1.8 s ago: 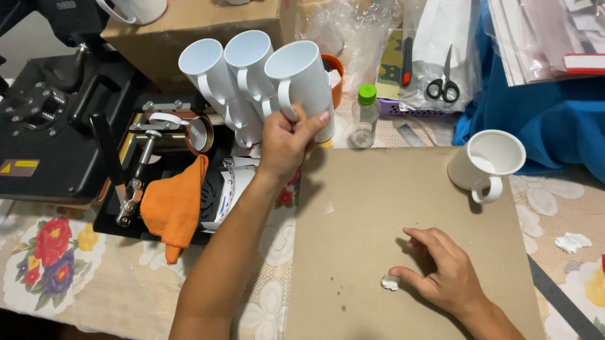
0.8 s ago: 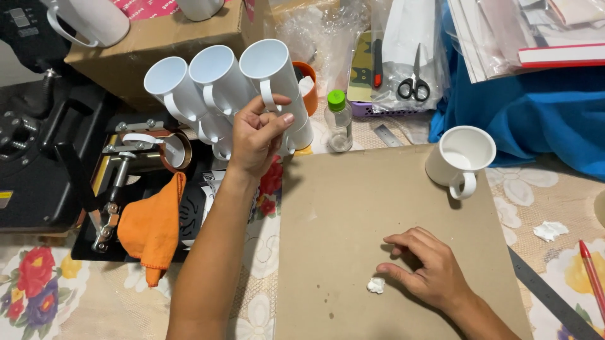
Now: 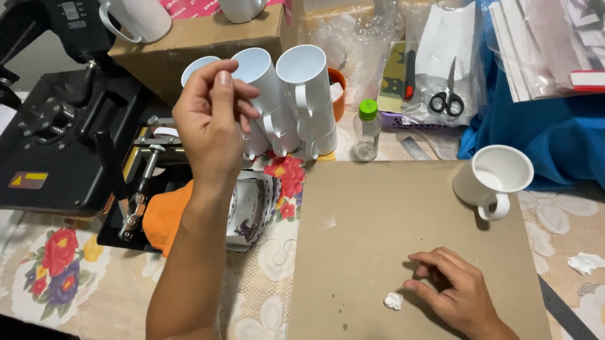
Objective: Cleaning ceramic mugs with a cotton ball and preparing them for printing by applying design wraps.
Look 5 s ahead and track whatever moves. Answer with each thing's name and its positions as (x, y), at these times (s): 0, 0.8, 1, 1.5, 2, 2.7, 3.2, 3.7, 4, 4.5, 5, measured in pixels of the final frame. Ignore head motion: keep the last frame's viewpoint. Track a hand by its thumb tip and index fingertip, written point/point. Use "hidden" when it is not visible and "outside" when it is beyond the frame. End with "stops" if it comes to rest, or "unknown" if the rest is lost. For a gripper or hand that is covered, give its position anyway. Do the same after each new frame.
white ceramic mug: (305, 78) (312, 74) (343, 124) (387, 223) (410, 258) (295, 84) (304, 77) (303, 78) (305, 77) stops
left hand: (223, 74)/(240, 68) (297, 93)/(294, 116) (311, 140)/(312, 164) (351, 225)/(358, 249) (357, 251)/(362, 280) (287, 133)/(284, 148) (293, 105)/(289, 119) (296, 110)/(291, 122) (279, 108)/(265, 102) (271, 81)/(262, 93) (294, 104)/(284, 125)
right hand: (404, 285)/(410, 260) (404, 286)/(408, 265) (404, 286)/(409, 265) (424, 329)/(448, 307) outside/(459, 298) (386, 331)/(413, 310) (376, 305)/(401, 286) (377, 308)/(398, 287) (378, 307)/(401, 287) (380, 306)/(402, 288) (394, 300)/(420, 287)

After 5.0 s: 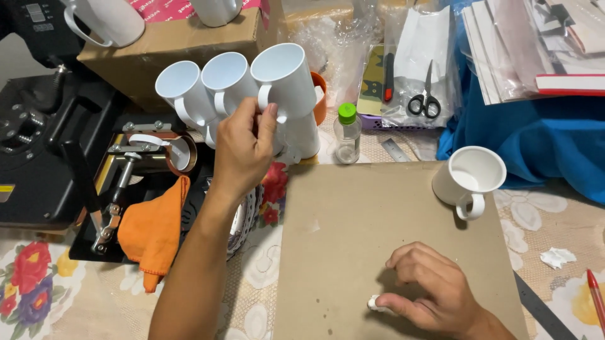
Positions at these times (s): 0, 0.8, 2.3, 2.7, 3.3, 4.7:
white ceramic mug: (285, 80) (380, 195) (381, 220) (386, 224) (369, 222) (386, 240)
left hand: (272, 109)/(262, 131) (360, 258)/(353, 258) (371, 286)/(358, 287) (364, 277)/(356, 284) (332, 271)/(334, 274) (340, 279)/(336, 287)
right hand: (376, 304)/(402, 290) (405, 310)/(434, 326) (407, 295)/(409, 301) (405, 298)/(404, 297) outside/(451, 328) outside

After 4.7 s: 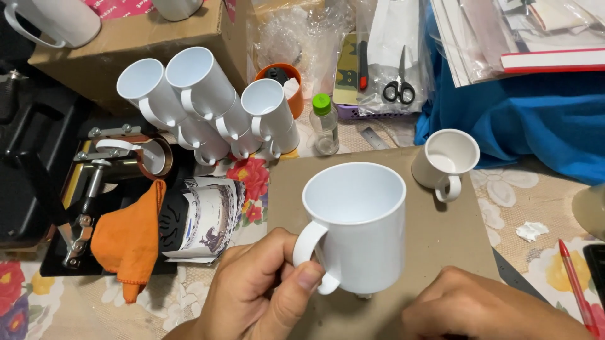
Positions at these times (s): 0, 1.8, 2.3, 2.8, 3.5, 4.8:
white ceramic mug: (356, 227) (252, 75) stops
white ceramic mug: (177, 8) (177, 8) hidden hidden (397, 263) (357, 241)
paper design wrap with purple print: hidden hidden hidden hidden (384, 266) (339, 242)
left hand: (311, 269)/(310, 278) (245, 104)/(241, 112) outside unknown

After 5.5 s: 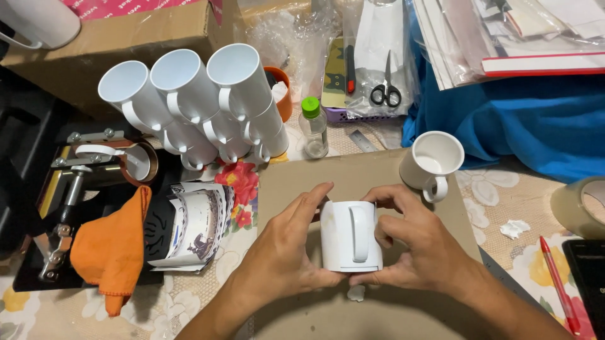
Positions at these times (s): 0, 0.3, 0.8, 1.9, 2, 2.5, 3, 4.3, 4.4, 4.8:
white ceramic mug: (351, 236) (352, 242) (339, 249) (334, 247) (335, 253) (346, 270) (344, 272) (338, 262) (335, 260) (333, 253)
paper design wrap with purple print: (333, 236) (332, 240) (324, 247) (320, 245) (321, 249) (330, 263) (330, 265) (328, 259) (326, 257) (325, 251)
left hand: (345, 275)/(331, 184) (345, 276)/(329, 184) (339, 283)/(320, 199) (327, 281)/(315, 193) (328, 285)/(318, 195) (333, 298)/(341, 206) (332, 308)/(340, 208) (338, 305)/(332, 206) (338, 304)/(330, 204) (337, 295)/(331, 199)
right hand: (353, 283)/(391, 243) (353, 292)/(373, 230) (344, 291)/(360, 241) (357, 297)/(368, 250) (365, 270)/(376, 251) (370, 272)/(370, 259) (372, 266)/(375, 261) (366, 257)/(366, 252) (364, 255)/(368, 254) (361, 253)/(363, 249)

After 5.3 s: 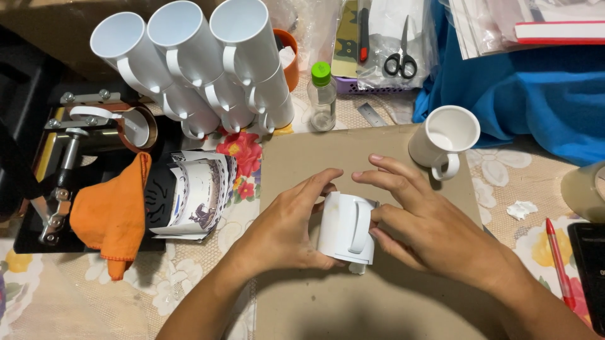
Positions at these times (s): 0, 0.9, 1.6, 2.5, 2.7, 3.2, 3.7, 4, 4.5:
white ceramic mug: (347, 229) (346, 230) (349, 235) (351, 239) (352, 239) (351, 235) (352, 226) (350, 216) (365, 211)
paper design wrap with purple print: (333, 226) (332, 226) (363, 239) (369, 244) (370, 246) (376, 247) (399, 235) (399, 191) (405, 197)
left hand: (343, 269)/(342, 174) (341, 273)/(344, 179) (333, 277)/(345, 177) (329, 277)/(348, 177) (328, 273)/(348, 176) (324, 269)/(345, 174) (329, 262)/(335, 163) (333, 246)/(328, 159) (363, 254)/(330, 165)
right hand: (371, 230)/(372, 222) (369, 231)/(374, 228) (375, 243)/(369, 232) (381, 228)/(376, 241) (384, 229)/(376, 243) (399, 232)/(388, 242) (441, 276)/(430, 243) (431, 179)/(452, 172) (383, 248)/(403, 156)

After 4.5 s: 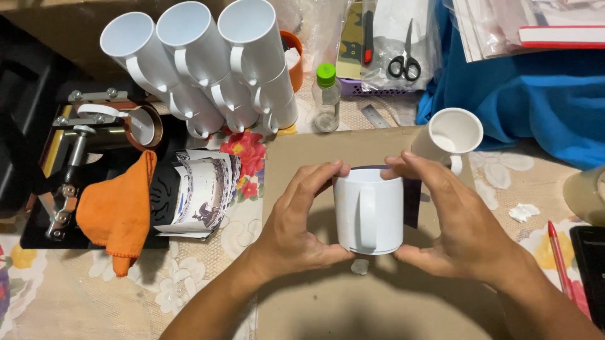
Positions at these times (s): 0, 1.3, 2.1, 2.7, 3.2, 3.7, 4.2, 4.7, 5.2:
white ceramic mug: (369, 211) (374, 206) (409, 185) (397, 176) (398, 186) (407, 198) (396, 197) (391, 189) (391, 198)
paper design wrap with purple print: (408, 196) (320, 233) (300, 223) (338, 258) (377, 252) (384, 257) (375, 257) (382, 262) (380, 264)
left hand: (367, 253)/(335, 164) (342, 226)/(323, 191) (320, 220)/(289, 184) (351, 258)/(319, 225) (370, 233)/(335, 219) (375, 233)/(340, 219) (357, 233)/(328, 220) (367, 247)/(334, 231) (365, 229)/(333, 225)
right hand: (386, 247)/(407, 156) (399, 225)/(383, 188) (425, 218)/(452, 148) (383, 219)/(440, 162) (395, 219)/(416, 206) (423, 228)/(408, 219) (411, 216)/(393, 218) (384, 226)/(406, 207) (400, 231)/(409, 227)

